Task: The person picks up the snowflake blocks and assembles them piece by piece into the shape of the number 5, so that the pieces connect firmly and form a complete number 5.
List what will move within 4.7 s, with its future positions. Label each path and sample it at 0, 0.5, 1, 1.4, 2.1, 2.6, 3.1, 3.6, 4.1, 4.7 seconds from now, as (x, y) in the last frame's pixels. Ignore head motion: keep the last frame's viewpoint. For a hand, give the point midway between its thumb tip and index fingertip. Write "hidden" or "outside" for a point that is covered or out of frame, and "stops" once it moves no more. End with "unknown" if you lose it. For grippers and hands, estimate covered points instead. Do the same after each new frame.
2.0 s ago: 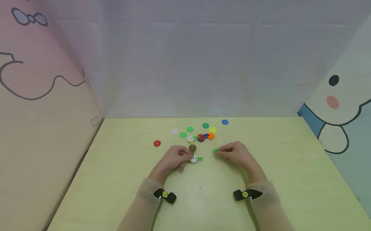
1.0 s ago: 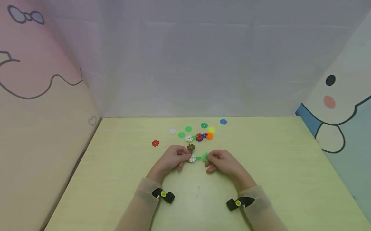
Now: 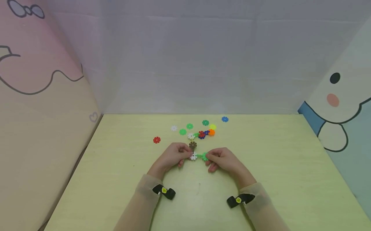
multicolored snowflake block assembly: (193, 146) (193, 146) (194, 146) (193, 144) (193, 147) (190, 150) (190, 160) (185, 166) (181, 167) (186, 163)
light green snowflake block: (205, 157) (205, 157) (204, 158) (204, 155) (206, 154) (205, 153) (202, 158) (198, 160) (194, 157) (191, 154)
left hand: (192, 155) (192, 155) (192, 155) (191, 154) (194, 158) (193, 163) (190, 169) (193, 154) (191, 156) (187, 152)
right hand: (204, 157) (204, 158) (203, 159) (204, 159) (206, 155) (205, 154) (202, 158) (199, 159) (196, 156) (199, 140)

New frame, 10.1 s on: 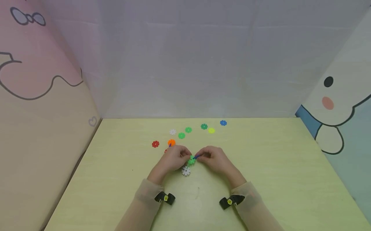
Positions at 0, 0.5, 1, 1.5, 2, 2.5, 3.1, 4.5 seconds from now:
light blue snowflake block: (223, 123) (223, 123) (223, 123) (223, 123) (223, 128) (217, 138) (207, 154) (203, 157)
right hand: (196, 158) (202, 151) (222, 125) (223, 122) (222, 128) (216, 139) (206, 152) (203, 155)

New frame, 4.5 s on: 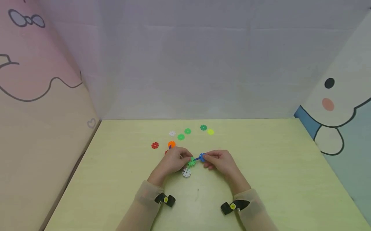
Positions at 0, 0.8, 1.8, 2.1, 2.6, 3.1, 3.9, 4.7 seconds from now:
multicolored snowflake block assembly: (185, 171) (184, 172) (184, 171) (183, 171) (182, 172) (182, 173) (180, 172) (177, 173)
light green snowflake block: (192, 163) (191, 162) (190, 162) (190, 162) (189, 162) (189, 165) (187, 164) (184, 165)
light blue snowflake block: (202, 158) (202, 159) (201, 158) (200, 157) (199, 161) (199, 158) (196, 158) (194, 159)
yellow snowflake block: (210, 132) (210, 132) (210, 132) (210, 132) (210, 132) (210, 132) (210, 132) (209, 144)
right hand: (202, 156) (201, 158) (200, 158) (201, 156) (200, 159) (199, 157) (213, 133) (210, 143)

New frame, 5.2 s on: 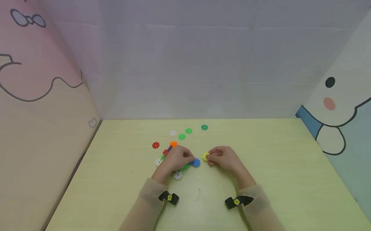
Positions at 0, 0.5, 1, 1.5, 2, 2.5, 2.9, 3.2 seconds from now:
light blue snowflake block: (196, 163) (193, 155) stops
left hand: (194, 159) (190, 154) stops

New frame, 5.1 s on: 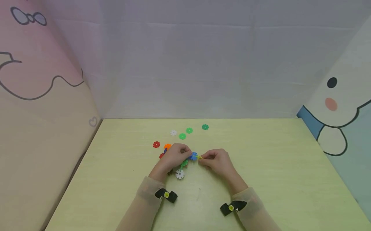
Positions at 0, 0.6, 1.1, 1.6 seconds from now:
right hand: (198, 160) (200, 160) (212, 147) (209, 123)

